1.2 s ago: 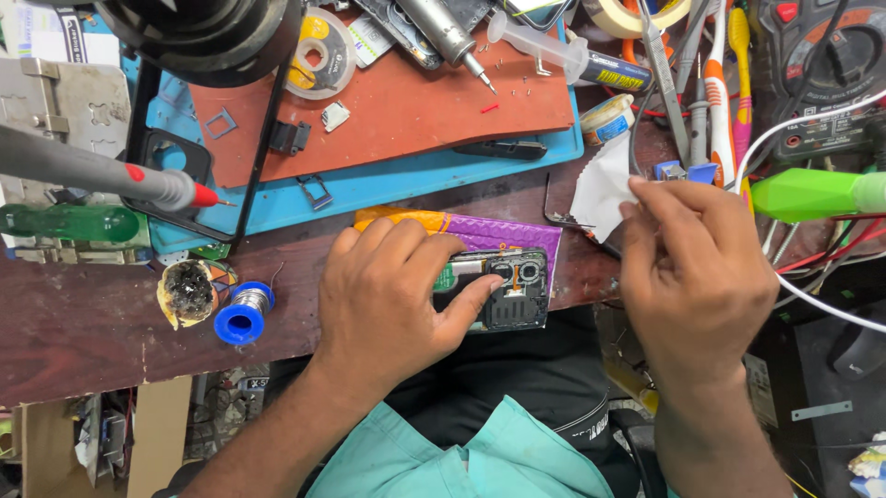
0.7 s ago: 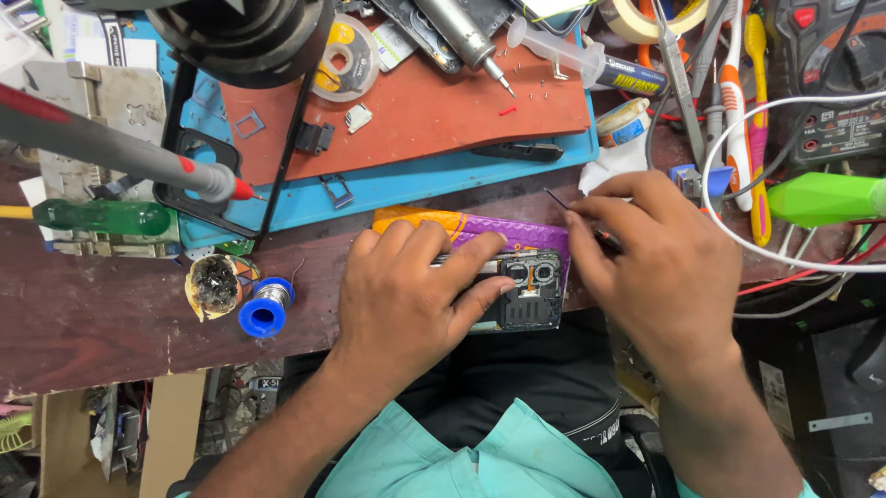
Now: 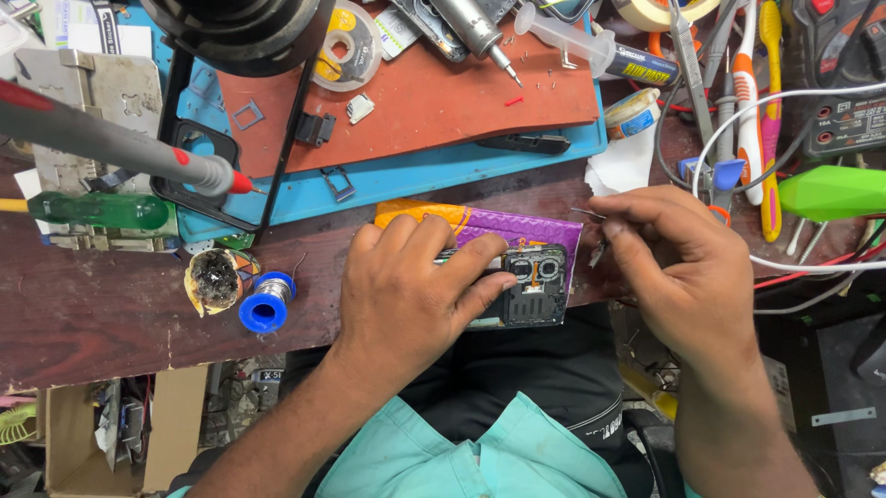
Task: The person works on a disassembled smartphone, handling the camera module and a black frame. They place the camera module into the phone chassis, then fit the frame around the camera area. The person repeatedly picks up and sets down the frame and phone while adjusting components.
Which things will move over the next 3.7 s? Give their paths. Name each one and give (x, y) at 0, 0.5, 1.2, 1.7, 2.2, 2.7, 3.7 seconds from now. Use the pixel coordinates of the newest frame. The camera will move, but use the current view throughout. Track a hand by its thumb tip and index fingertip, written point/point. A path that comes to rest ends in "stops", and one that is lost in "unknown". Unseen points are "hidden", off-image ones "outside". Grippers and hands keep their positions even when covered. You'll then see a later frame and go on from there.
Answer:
thin black wire with metal probe tip: (598, 216) (559, 230) (512, 247) (508, 249) (508, 251) (514, 250) (612, 240)
left hand: (511, 290)/(495, 248) (512, 290)/(477, 243) (512, 292)/(477, 245) (513, 294)/(478, 246) (513, 297)/(477, 248) (514, 295)/(472, 247) (504, 276)/(469, 235)
right hand: (613, 230)/(600, 206) (561, 213)/(559, 220) (527, 252)/(528, 230) (523, 264)/(526, 240) (515, 255)/(523, 244) (524, 255)/(528, 242) (618, 295)/(606, 289)

